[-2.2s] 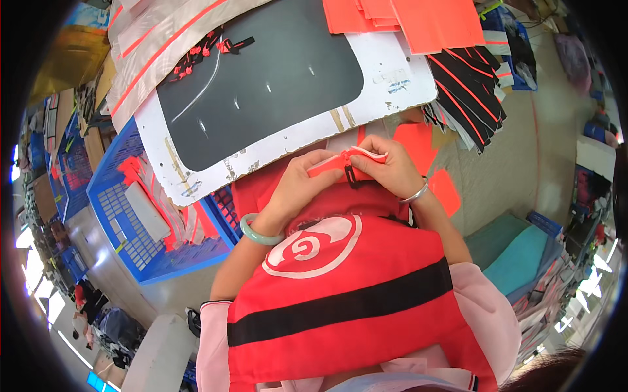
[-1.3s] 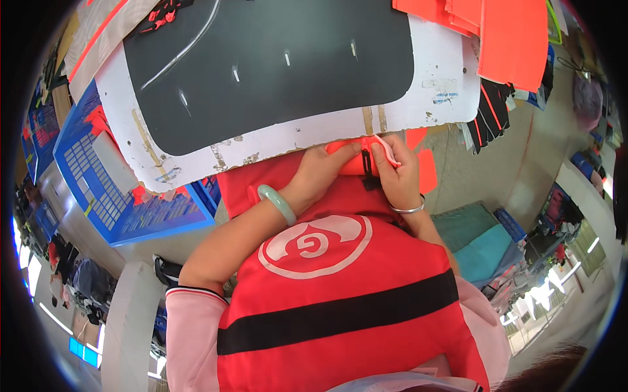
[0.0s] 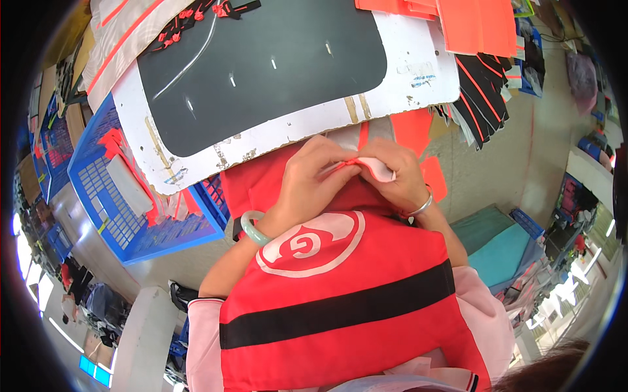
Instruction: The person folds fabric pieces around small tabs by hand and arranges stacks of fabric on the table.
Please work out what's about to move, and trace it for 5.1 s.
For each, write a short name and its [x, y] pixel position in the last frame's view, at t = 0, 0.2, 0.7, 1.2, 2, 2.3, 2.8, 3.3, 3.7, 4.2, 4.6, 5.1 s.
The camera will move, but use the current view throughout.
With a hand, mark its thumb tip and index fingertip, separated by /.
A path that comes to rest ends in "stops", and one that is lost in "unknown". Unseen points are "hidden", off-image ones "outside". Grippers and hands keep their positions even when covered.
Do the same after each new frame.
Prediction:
orange fabric panel with pale backing: [363, 165] [367, 168] [369, 151] [369, 137] [350, 30] outside outside outside outside outside hidden hidden
stack of orange fabric panels: [451, 18] [451, 18] [451, 18] [451, 18] [451, 18] [451, 18] outside outside outside outside outside outside
orange fabric panel with pale backing: [132, 29] [132, 29] [132, 29] [132, 29] [132, 29] [132, 29] [132, 29] [132, 29] [132, 29] [132, 29] [132, 29] [146, 10]
left hand: [352, 172]/[355, 158] [351, 172]/[353, 160] [342, 151]/[348, 138] [338, 133]/[340, 126] [222, 73]/[232, 33] [282, 108]/[283, 94] [276, 107]/[278, 97] [384, 10]/outside outside outside [250, 85]/[242, 54] [267, 39]/[252, 11]
right hand: [359, 170]/[355, 159] [366, 168]/[360, 156] [354, 147]/[354, 147] [347, 145]/[348, 129] [404, 133]/[401, 112] unknown

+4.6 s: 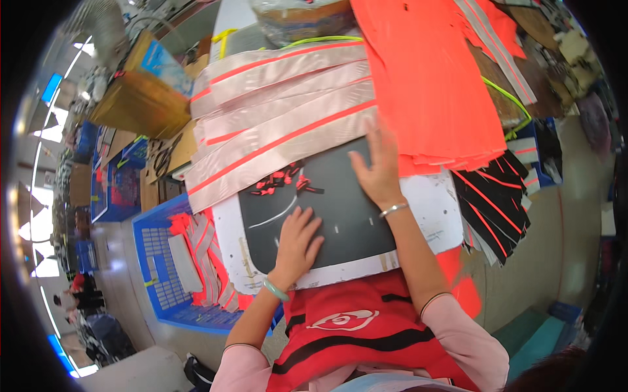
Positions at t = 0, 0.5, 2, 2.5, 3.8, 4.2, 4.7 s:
orange fabric panel with pale backing: [285, 140] [274, 147] [398, 236] [380, 245] [378, 246] [402, 250] [375, 290]
left hand: [320, 238]/[317, 217] [333, 204]/[324, 179] [142, 175]/[125, 165] [121, 152]/[92, 136] outside [396, 254]/[393, 240] [372, 298]/[371, 289]
right hand: [355, 154]/[371, 119] [325, 136]/[314, 124] [394, 222]/[394, 212] [387, 229]/[395, 229] [389, 233]/[390, 227] [396, 248]/[396, 242] [374, 299]/[380, 291]

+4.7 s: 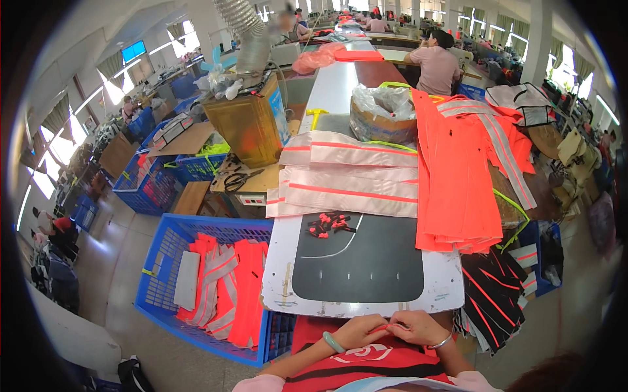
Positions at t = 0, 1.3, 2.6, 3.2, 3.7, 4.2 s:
orange fabric panel with pale backing: [389, 328] [384, 334] [412, 286] [420, 313] [426, 333] [418, 317]
left hand: [386, 333]/[386, 327] [382, 333]/[375, 333] [322, 271]/[325, 263] [416, 309]/[417, 304] [411, 327]/[409, 324] [404, 318]/[407, 312]
right hand: [390, 328]/[394, 325] [384, 328]/[383, 330] [520, 308]/[518, 309] [418, 309]/[425, 305] [415, 322]/[419, 323] [410, 318]/[414, 312]

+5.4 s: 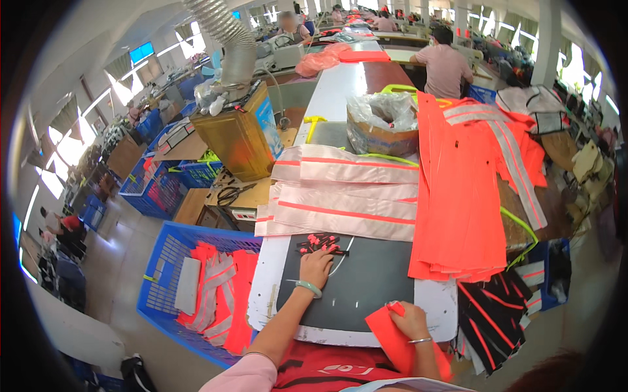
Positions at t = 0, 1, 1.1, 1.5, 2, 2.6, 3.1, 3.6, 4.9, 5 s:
orange fabric panel with pale backing: [392, 333] [391, 331] [390, 331] [377, 342] [374, 343] [367, 349] [374, 346] [405, 344] [385, 351] [384, 347]
left hand: [333, 262]/[333, 255] [332, 286]/[331, 280] [332, 285]/[331, 279] [356, 314]/[358, 312] [363, 330]/[367, 324] [355, 336]/[359, 330] [362, 333]/[365, 328] [400, 327]/[403, 321] [370, 344]/[379, 335] [368, 340]/[378, 332]
right hand: [391, 310]/[397, 310] [390, 309]/[395, 305] [390, 309]/[395, 305] [375, 336]/[378, 329] [379, 333]/[384, 329] [372, 341]/[377, 338] [375, 338]/[381, 333] [408, 333]/[414, 333] [384, 345]/[389, 342] [385, 343]/[388, 338]

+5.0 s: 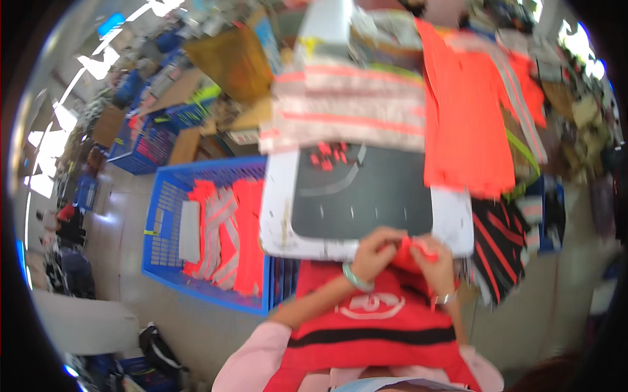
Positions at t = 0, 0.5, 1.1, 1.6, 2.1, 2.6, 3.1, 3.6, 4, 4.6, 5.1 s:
orange fabric panel with pale backing: [410, 255] [405, 251] [428, 264] [423, 270] [419, 276] [422, 277] [418, 272] [409, 260] [468, 150] [478, 136] [478, 136]
orange fabric panel with pale backing: [353, 122] [353, 122] [353, 122] [353, 122] [353, 122] [353, 122] [353, 122] [353, 122] [353, 122] [358, 124] [354, 96]
black and orange zipper pull: hidden [393, 244] [423, 260] [420, 262] [417, 267] hidden hidden hidden [463, 102] [453, 68] [453, 68]
left hand: [392, 249]/[402, 238] [379, 243]/[396, 235] [409, 259]/[427, 253] [417, 267]/[421, 254] [411, 271]/[418, 259] [416, 273]/[420, 263] [414, 269]/[416, 262] [403, 236]/[402, 234] [369, 218]/[368, 200] [360, 239]/[356, 212] [363, 236]/[357, 209]
right hand: [411, 250]/[413, 245] [404, 250]/[411, 250] [425, 263]/[422, 254] [420, 263]/[421, 255] [419, 267]/[419, 261] [419, 272]/[421, 264] [419, 272]/[421, 265] [417, 272]/[419, 268] [478, 125]/[482, 116] [364, 147]/[368, 123] [369, 107]/[372, 106]

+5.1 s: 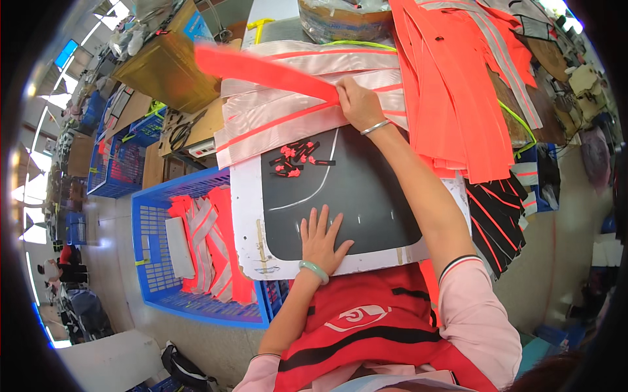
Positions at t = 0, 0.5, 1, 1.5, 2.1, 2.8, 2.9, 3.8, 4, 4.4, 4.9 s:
orange fabric panel with pale backing: [314, 88] [337, 213] [396, 252] [406, 283] [426, 269] [376, 271] [374, 266] [362, 272] [366, 273] [367, 276] [378, 266]
black and orange zipper pull: hidden hidden hidden hidden hidden hidden hidden [356, 254] [359, 256] [364, 258] [377, 258]
left hand: [349, 243]/[338, 215] [261, 231]/[273, 194] [390, 258]/[391, 239] [384, 290]/[387, 286] [293, 179]/[289, 175] [305, 174]/[304, 174] [305, 172]/[304, 173] [348, 256]/[351, 252] [350, 259]/[355, 254] [356, 259]/[361, 255] [372, 266]/[375, 253]
right hand: [336, 96]/[339, 94] [421, 246]/[422, 239] [407, 248]/[406, 243] [396, 287]/[394, 287] [436, 265]/[438, 261] [386, 271]/[387, 264] [386, 270]/[388, 262] [377, 269]/[380, 263] [379, 270]/[368, 253] [384, 272]/[379, 265] [387, 265]/[386, 257]

